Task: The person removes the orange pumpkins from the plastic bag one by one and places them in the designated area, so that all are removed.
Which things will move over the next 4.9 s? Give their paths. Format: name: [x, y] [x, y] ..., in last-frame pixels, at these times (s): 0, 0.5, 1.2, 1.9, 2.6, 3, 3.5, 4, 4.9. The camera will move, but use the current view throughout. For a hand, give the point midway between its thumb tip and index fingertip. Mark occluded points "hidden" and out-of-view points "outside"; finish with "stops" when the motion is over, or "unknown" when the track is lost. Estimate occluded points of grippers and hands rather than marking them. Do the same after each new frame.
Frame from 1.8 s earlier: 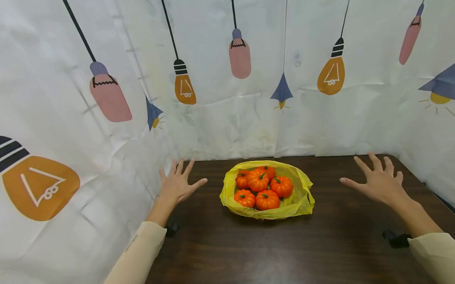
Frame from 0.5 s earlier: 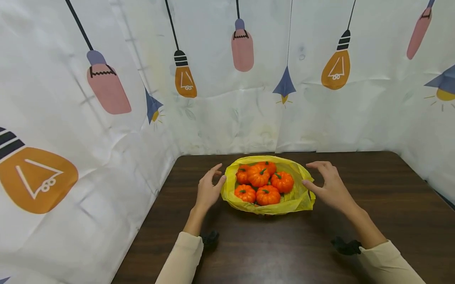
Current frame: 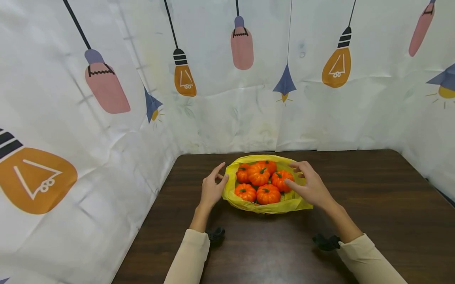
small orange pumpkin: [282, 181] [282, 181] [282, 181] [281, 181] [281, 180] [281, 176] [282, 174] [285, 165] [310, 157]
left hand: [220, 170] [223, 170] [225, 173] [225, 176] stops
right hand: [281, 174] [271, 176] [274, 176] [277, 180] [278, 179] [278, 176] [278, 174] [283, 165] [311, 156]

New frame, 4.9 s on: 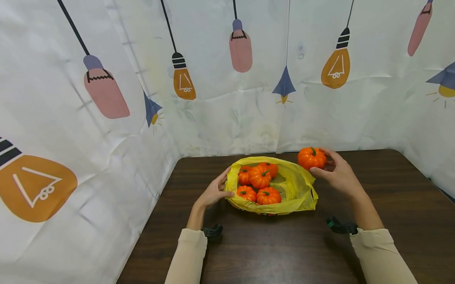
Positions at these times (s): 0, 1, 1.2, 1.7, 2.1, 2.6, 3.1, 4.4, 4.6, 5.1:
small orange pumpkin: [311, 159] [324, 163] [324, 165] [324, 166] [323, 169] [323, 173] [321, 170] stops
right hand: [312, 158] [324, 162] [324, 164] [323, 165] [322, 168] [320, 172] [319, 169] [318, 156] [301, 159] [267, 178]

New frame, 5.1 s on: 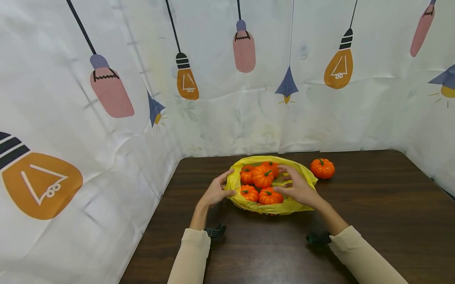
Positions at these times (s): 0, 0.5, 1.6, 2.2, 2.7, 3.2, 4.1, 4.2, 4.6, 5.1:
orange pumpkin with long green stem: [262, 177] [262, 177] [264, 174] [274, 171] [286, 162] [307, 154] [338, 152] [340, 151] [348, 153] [354, 158]
right hand: [270, 178] [261, 176] [259, 175] [269, 170] [282, 161] [305, 152] [337, 149] [339, 149] [347, 150] [354, 154]

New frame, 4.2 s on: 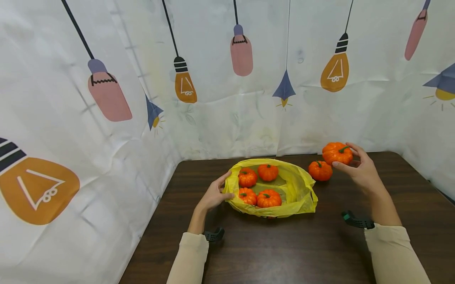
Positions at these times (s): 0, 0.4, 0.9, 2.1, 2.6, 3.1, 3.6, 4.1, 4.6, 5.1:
orange pumpkin with long green stem: [337, 154] [345, 155] [352, 160] [348, 171] stops
right hand: [337, 151] [344, 153] [351, 157] [347, 169] [346, 169] [346, 169] [351, 167] [354, 153] [339, 146] [313, 153]

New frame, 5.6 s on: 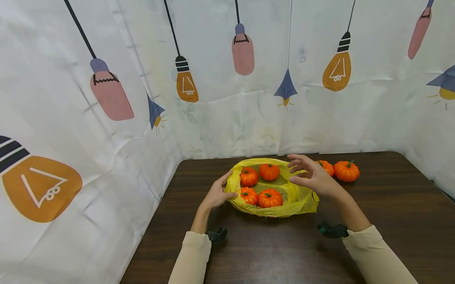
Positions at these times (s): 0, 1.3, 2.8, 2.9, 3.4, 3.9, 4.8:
round orange pumpkin: [270, 199] [270, 200] [274, 186] [274, 185] [285, 174] [298, 168] [315, 163]
right hand: [284, 169] [266, 197] [270, 184] [271, 183] [282, 172] [296, 166] [314, 161]

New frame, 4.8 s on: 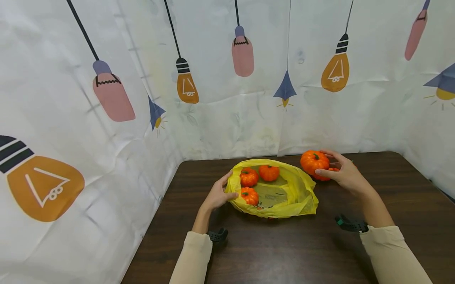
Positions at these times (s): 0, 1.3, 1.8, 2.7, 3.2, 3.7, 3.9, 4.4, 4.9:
round orange pumpkin: [315, 163] [330, 188] stops
right hand: [314, 161] [329, 187] [326, 187] [326, 186] [328, 184] [313, 170] [292, 177] [267, 184] [265, 174]

